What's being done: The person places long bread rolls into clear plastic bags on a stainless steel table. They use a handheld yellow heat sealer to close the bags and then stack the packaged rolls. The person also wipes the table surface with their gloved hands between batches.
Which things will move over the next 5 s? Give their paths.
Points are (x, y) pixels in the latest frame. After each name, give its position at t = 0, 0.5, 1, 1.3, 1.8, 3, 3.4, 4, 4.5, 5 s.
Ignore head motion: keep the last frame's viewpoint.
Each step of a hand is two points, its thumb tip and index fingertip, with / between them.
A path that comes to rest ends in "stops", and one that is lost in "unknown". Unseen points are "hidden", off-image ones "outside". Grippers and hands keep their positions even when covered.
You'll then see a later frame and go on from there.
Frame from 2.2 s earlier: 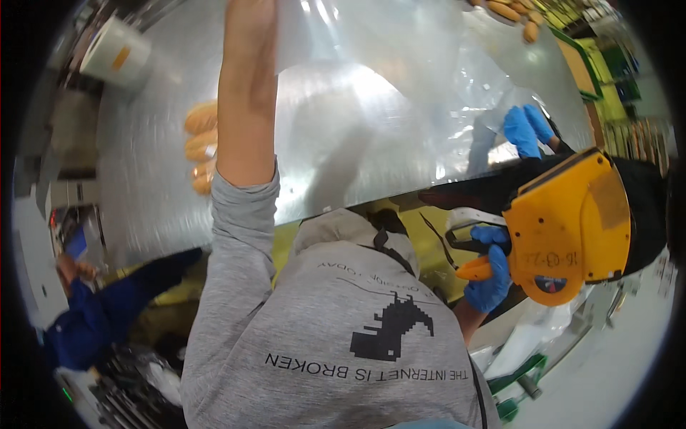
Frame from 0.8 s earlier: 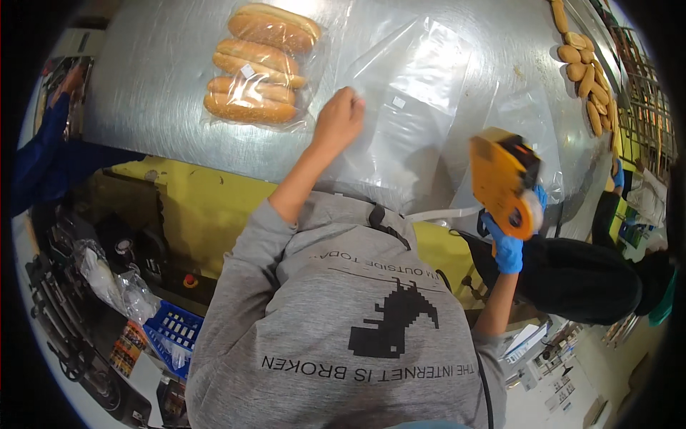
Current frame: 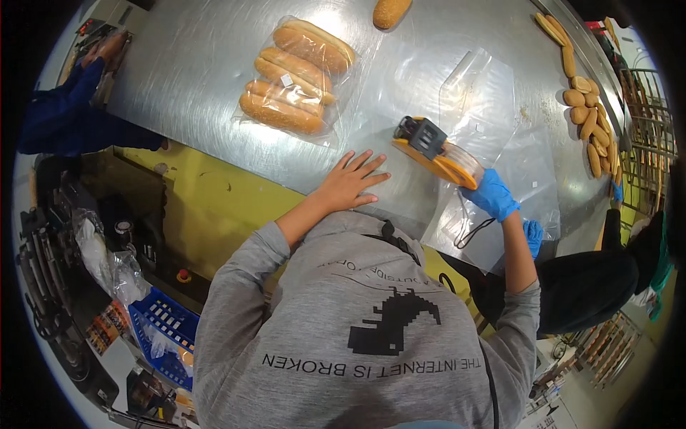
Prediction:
yellow handheld label gun: (437, 153) (487, 245) (466, 398) outside (396, 400) hidden hidden hidden hidden hidden
clear bag packed with bread rolls: (297, 77) (297, 77) (297, 77) (297, 77) (297, 77) (251, 66) (161, 58) (138, 58) stops
clear plastic bag with white label: hidden hidden hidden hidden hidden hidden hidden hidden (457, 110) (417, 110)
right hand: (465, 190)/(467, 176) (455, 275)/(460, 267) (442, 379)/(452, 378) (397, 424)/outside (387, 392)/(385, 392) (282, 45)/(307, 27) (180, 40)/(199, 21) (201, 30)/(210, 17) (425, 110)/(448, 113) (415, 109)/(421, 116)

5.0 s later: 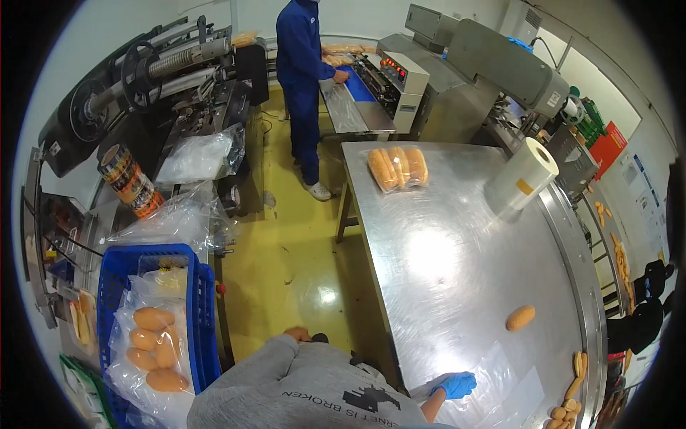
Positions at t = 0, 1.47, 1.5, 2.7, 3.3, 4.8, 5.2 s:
clear plastic bag with white label: (472, 375) (477, 365) (472, 359) (400, 230) (409, 280) (416, 292) (416, 310)
left hand: (311, 333)/(308, 331) (324, 338)/(320, 334) (328, 330)/(324, 326) (429, 257)/(427, 238) (422, 342)/(427, 327) (441, 333)/(426, 326) (446, 339)/(430, 333)
right hand: (470, 374)/(467, 379) (486, 363)/(487, 363) (484, 356)/(489, 352) (432, 317)/(445, 314) (517, 325)/(524, 346) (558, 405)/(561, 412) (542, 408)/(536, 407)

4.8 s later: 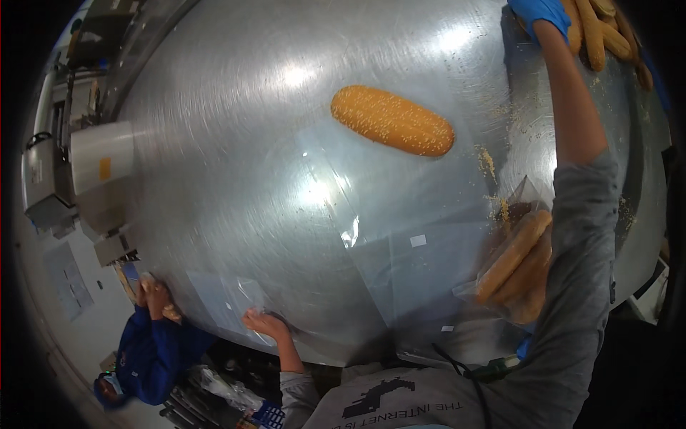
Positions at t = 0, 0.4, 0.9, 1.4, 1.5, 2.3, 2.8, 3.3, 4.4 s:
clear plastic bag with white label: (230, 300) (245, 304) (250, 290) (255, 294) (253, 299) (237, 293) (240, 330) (225, 311) (228, 293)
long sesame bread roll: (392, 120) (392, 120) (378, 111) (442, 82) (426, 86) (303, 319) (291, 282) (240, 274) (242, 242)
long golden bread roll: hidden (459, 75) (443, 78) (451, 75) (433, 80) (296, 324) (286, 288) (235, 280) (231, 245)
left hand: (250, 311)/(251, 311) (256, 306)/(259, 306) (284, 307)/(269, 310) (296, 314)/(293, 313) (285, 314)/(285, 312) (284, 292)/(288, 286) (288, 337)/(291, 329) (256, 341)/(254, 340) (270, 342)/(262, 337)
right hand: outside (488, 75)/(479, 74) (376, 133)/(369, 78) (415, 70)/(448, 37) (403, 83)/(422, 71) (308, 330)/(296, 299) (300, 289)/(293, 270) (254, 287)/(251, 263) (218, 237)/(230, 212)

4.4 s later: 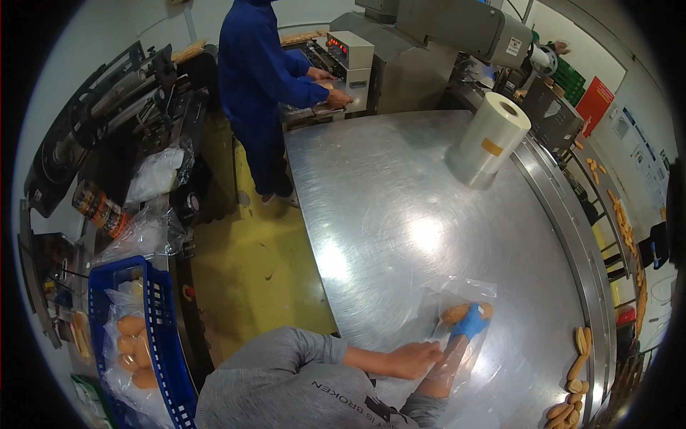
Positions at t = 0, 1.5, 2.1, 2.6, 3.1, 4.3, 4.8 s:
clear plastic bag with white label: (459, 322) (420, 336) (419, 331) (404, 323) (409, 317) stops
long sesame bread roll: (466, 315) (431, 302) (425, 300) (415, 302) (425, 307) stops
long golden bread roll: (466, 308) (434, 292) (433, 290) (422, 293) (431, 297) stops
clear bag packed with bread rolls: outside outside outside outside (440, 394) (366, 220) (328, 175)
left hand: (429, 367)/(436, 361) (363, 399)/(371, 400) (401, 365)/(412, 359) (410, 331)/(407, 333) (426, 393)/(432, 364) (355, 216)/(354, 210) (310, 168)/(296, 176)
right hand: (478, 302)/(485, 307) (417, 308)/(432, 310) (413, 313)/(426, 311) (409, 392)/(403, 383) (480, 384)/(484, 372) (408, 210)/(401, 213) (372, 164)/(373, 177)

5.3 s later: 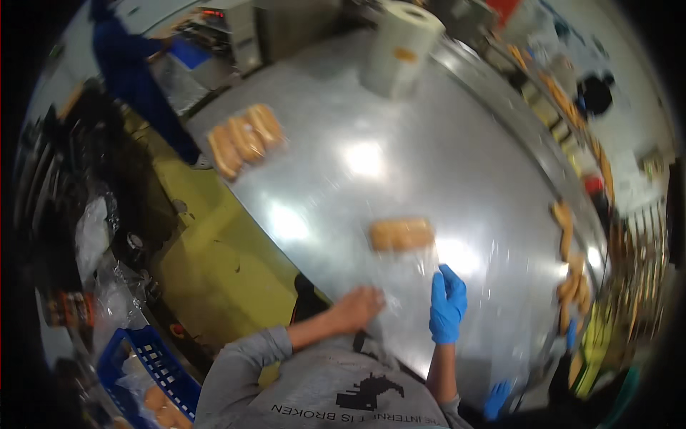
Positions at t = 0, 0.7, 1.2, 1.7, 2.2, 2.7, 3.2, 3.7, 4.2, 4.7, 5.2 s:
clear plastic bag with white label: (405, 268) (406, 273) (410, 273) (413, 269) (424, 274) (432, 278) (421, 277) (418, 285) (418, 288) (414, 289) (407, 272)
long golden bread roll: hidden (579, 301) (576, 291) (565, 286) (554, 294) (550, 295) (529, 311) (452, 326) (412, 275) (405, 254) (402, 251)
long sesame bread roll: (571, 299) (571, 299) (571, 299) (571, 299) (576, 294) (558, 292) (536, 310) (458, 334) (424, 283) (408, 266) (405, 262)
left hand: (370, 318)/(383, 303) (414, 328)/(421, 309) (405, 326)/(402, 321) (400, 322)/(400, 323) (417, 320)/(408, 325) (423, 320)/(424, 318) (445, 317)/(433, 321) (444, 331)/(438, 329) (423, 343)/(425, 338) (412, 349)/(416, 345) (418, 314)/(423, 305)
right hand: (437, 279)/(444, 270) (429, 327)/(431, 321) (560, 291)/(558, 298) (550, 286)/(558, 285) (568, 298)/(573, 295) (551, 291)/(551, 286) (531, 312)/(531, 301) (444, 332)/(449, 306) (407, 281)/(434, 267) (382, 288)/(396, 271) (382, 302)/(394, 286)

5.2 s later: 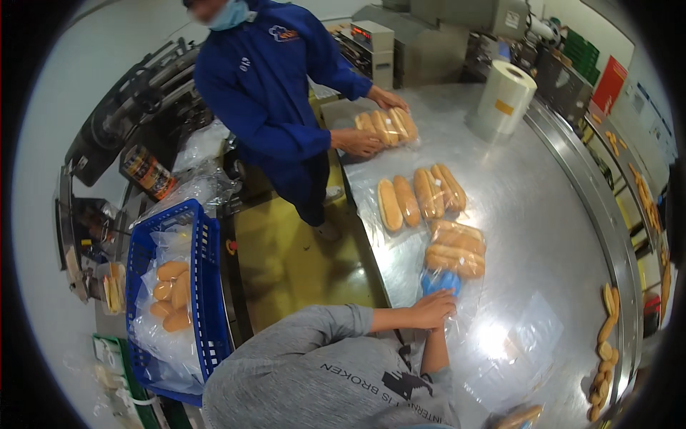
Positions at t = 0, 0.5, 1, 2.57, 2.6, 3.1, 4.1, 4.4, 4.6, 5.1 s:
clear plastic bag with white label: (452, 273) (450, 280) (437, 278) (438, 270) (437, 270) (455, 277) (456, 280) (449, 276) stops
pair of long bread rolls: hidden hidden hidden (576, 376) (576, 376) (551, 385) (473, 297) (444, 296) (447, 297) (446, 287)
left hand: (446, 315)/(453, 309) (453, 298)/(450, 302) (439, 303)/(437, 298) (444, 299)/(439, 292) (444, 299)/(439, 292) (458, 308)/(462, 298) (457, 343)/(469, 341) (425, 325)/(438, 316) (410, 320)/(415, 315) (422, 321)/(435, 315)
right hand: (420, 300)/(436, 290) (430, 328)/(436, 321) (563, 374)/(561, 375) (584, 367)/(578, 374) (583, 365)/(580, 373) (550, 382)/(551, 374) (456, 310)/(476, 303) (432, 312)/(456, 306) (422, 306)/(439, 306) (420, 316)/(427, 310)

